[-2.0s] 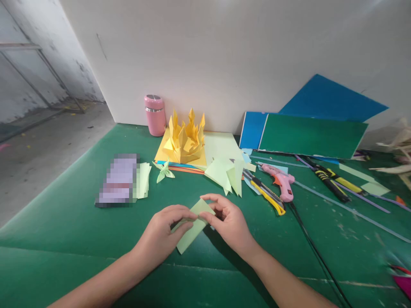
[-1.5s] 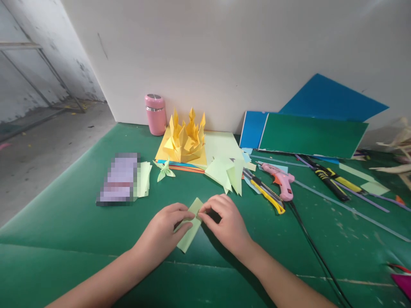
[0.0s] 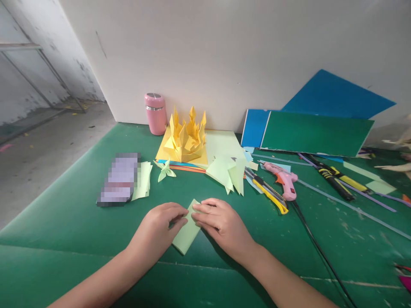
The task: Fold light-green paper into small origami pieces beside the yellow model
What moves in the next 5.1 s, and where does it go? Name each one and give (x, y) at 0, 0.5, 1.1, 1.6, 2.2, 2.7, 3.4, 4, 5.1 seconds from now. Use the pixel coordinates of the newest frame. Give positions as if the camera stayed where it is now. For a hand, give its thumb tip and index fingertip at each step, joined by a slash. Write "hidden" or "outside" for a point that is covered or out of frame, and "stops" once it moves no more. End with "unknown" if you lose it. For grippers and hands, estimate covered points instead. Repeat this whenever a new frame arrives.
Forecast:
left hand: (183, 217)/(189, 218) (181, 215)/(191, 218) (182, 216)/(190, 219) (185, 217)/(190, 226) (182, 219)/(188, 224) (175, 219)/(188, 222) (176, 224)/(186, 224) (176, 229)/(188, 229) (178, 229)/(189, 231)
right hand: (196, 220)/(186, 219) (198, 220)/(187, 218) (198, 221)/(185, 217) (198, 221)/(186, 216) (198, 220)/(186, 216) (197, 220)/(187, 216) (186, 237)/(185, 218) (187, 238)/(183, 221) (189, 263)/(189, 260)

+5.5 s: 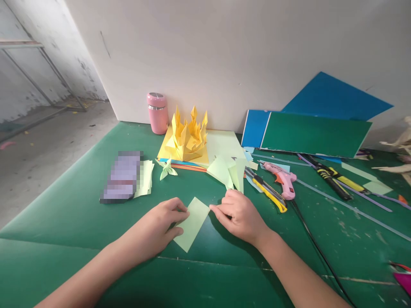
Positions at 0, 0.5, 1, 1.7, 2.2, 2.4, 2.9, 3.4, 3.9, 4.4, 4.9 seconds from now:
light-green folded paper sheet: (192, 223) (193, 223) (196, 220) (194, 207) (191, 205) (191, 204) stops
left hand: (182, 225)/(193, 225) (189, 243)/(200, 198) (186, 234)/(201, 194) (166, 211)/(186, 214) (186, 222)/(184, 224) (186, 215)/(186, 224) (179, 206)/(180, 210) (185, 213)/(183, 221) (179, 205)/(180, 217) (181, 207)/(175, 218) (178, 205)/(175, 215)
right hand: (211, 206)/(221, 226) (202, 216)/(200, 200) (209, 208)/(202, 189) (213, 214)/(209, 221) (207, 219)/(207, 224) (205, 217)/(204, 224) (207, 212)/(195, 215) (209, 211)/(203, 214) (206, 210)/(203, 213) (205, 208)/(201, 213) (205, 206)/(200, 211)

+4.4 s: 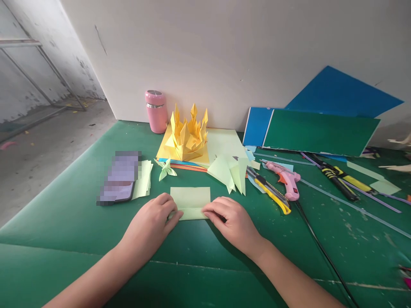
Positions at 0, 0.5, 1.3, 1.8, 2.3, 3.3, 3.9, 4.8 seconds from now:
left hand: (180, 209)/(174, 220) (177, 207)/(174, 218) (176, 208)/(176, 216) (172, 205)/(175, 215) (173, 204)/(176, 213) (178, 247)/(190, 224) (181, 246)/(193, 223) (187, 242)/(190, 222)
right hand: (205, 210)/(201, 216) (205, 208)/(201, 213) (205, 209)/(202, 217) (207, 210)/(201, 218) (207, 220)/(188, 215) (204, 222)/(187, 216) (202, 221)/(188, 215) (204, 222)/(193, 222)

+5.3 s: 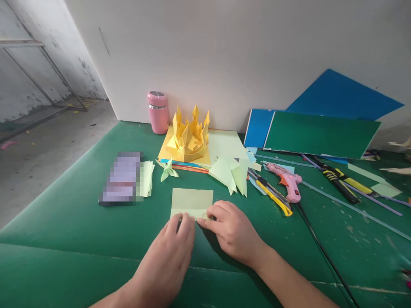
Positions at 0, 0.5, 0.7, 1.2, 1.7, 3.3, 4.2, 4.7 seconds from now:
light-green folded paper sheet: (192, 204) (192, 205) (192, 205) (191, 205) (193, 203) (193, 208) (198, 216) (198, 217)
left hand: (187, 244)/(191, 224) (188, 244)/(191, 229) (186, 247)/(190, 232) (190, 248)/(193, 225) (192, 241)/(194, 220) (188, 227)/(191, 234) (189, 218)/(190, 220) (186, 219)/(192, 227)
right hand: (208, 219)/(197, 223) (213, 218)/(202, 222) (208, 222)/(195, 223) (211, 222)/(195, 221) (209, 224)/(194, 220) (226, 207)/(216, 219) (209, 213)/(201, 217) (209, 211)/(202, 217)

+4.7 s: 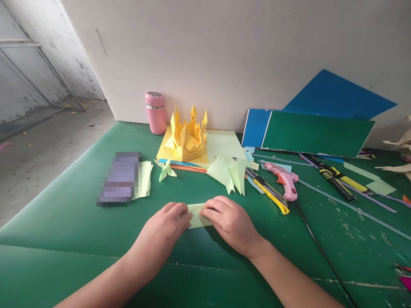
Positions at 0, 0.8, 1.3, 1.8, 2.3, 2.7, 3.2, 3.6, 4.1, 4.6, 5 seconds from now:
light-green folded paper sheet: (196, 216) (194, 215) (195, 215) (191, 216) (189, 217) (188, 216) (193, 215) (194, 213) (194, 219) (193, 225) (193, 228)
left hand: (184, 218)/(190, 226) (180, 226)/(195, 225) (176, 230)/(194, 227) (182, 239)/(195, 219) (186, 240)/(191, 220) (183, 242)/(192, 222) (179, 234)/(195, 224) (178, 212)/(196, 217) (191, 207)/(180, 194) (195, 204)/(188, 211) (194, 205)/(182, 215)
right hand: (207, 210)/(200, 216) (208, 212)/(199, 216) (224, 203)/(202, 197) (208, 213)/(190, 208) (194, 211)/(174, 211) (206, 215)/(178, 209) (207, 203)/(194, 195) (198, 207)/(194, 188) (193, 207)/(194, 185) (194, 203)/(199, 213) (194, 205)/(204, 218)

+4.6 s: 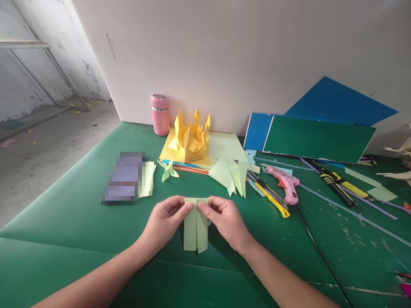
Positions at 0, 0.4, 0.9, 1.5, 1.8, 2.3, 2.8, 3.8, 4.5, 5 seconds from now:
light-green folded paper sheet: (196, 225) (195, 228) (196, 228) (195, 230) (192, 233) (186, 230) (171, 208) (192, 219) (195, 209) (190, 209)
left hand: (198, 204)/(190, 211) (198, 205)/(184, 215) (197, 204)/(183, 215) (198, 203)/(192, 212) (197, 205)/(191, 213) (195, 202)/(188, 208) (175, 183)/(171, 189) (193, 201)/(193, 191) (199, 212)/(202, 204) (195, 206)/(193, 194)
right hand: (197, 203)/(202, 214) (197, 205)/(206, 219) (197, 204)/(210, 219) (196, 206)/(206, 221) (194, 209)/(203, 221) (193, 209)/(204, 221) (189, 236)/(194, 238) (195, 219)/(180, 219) (189, 218)/(193, 227) (196, 208)/(202, 208)

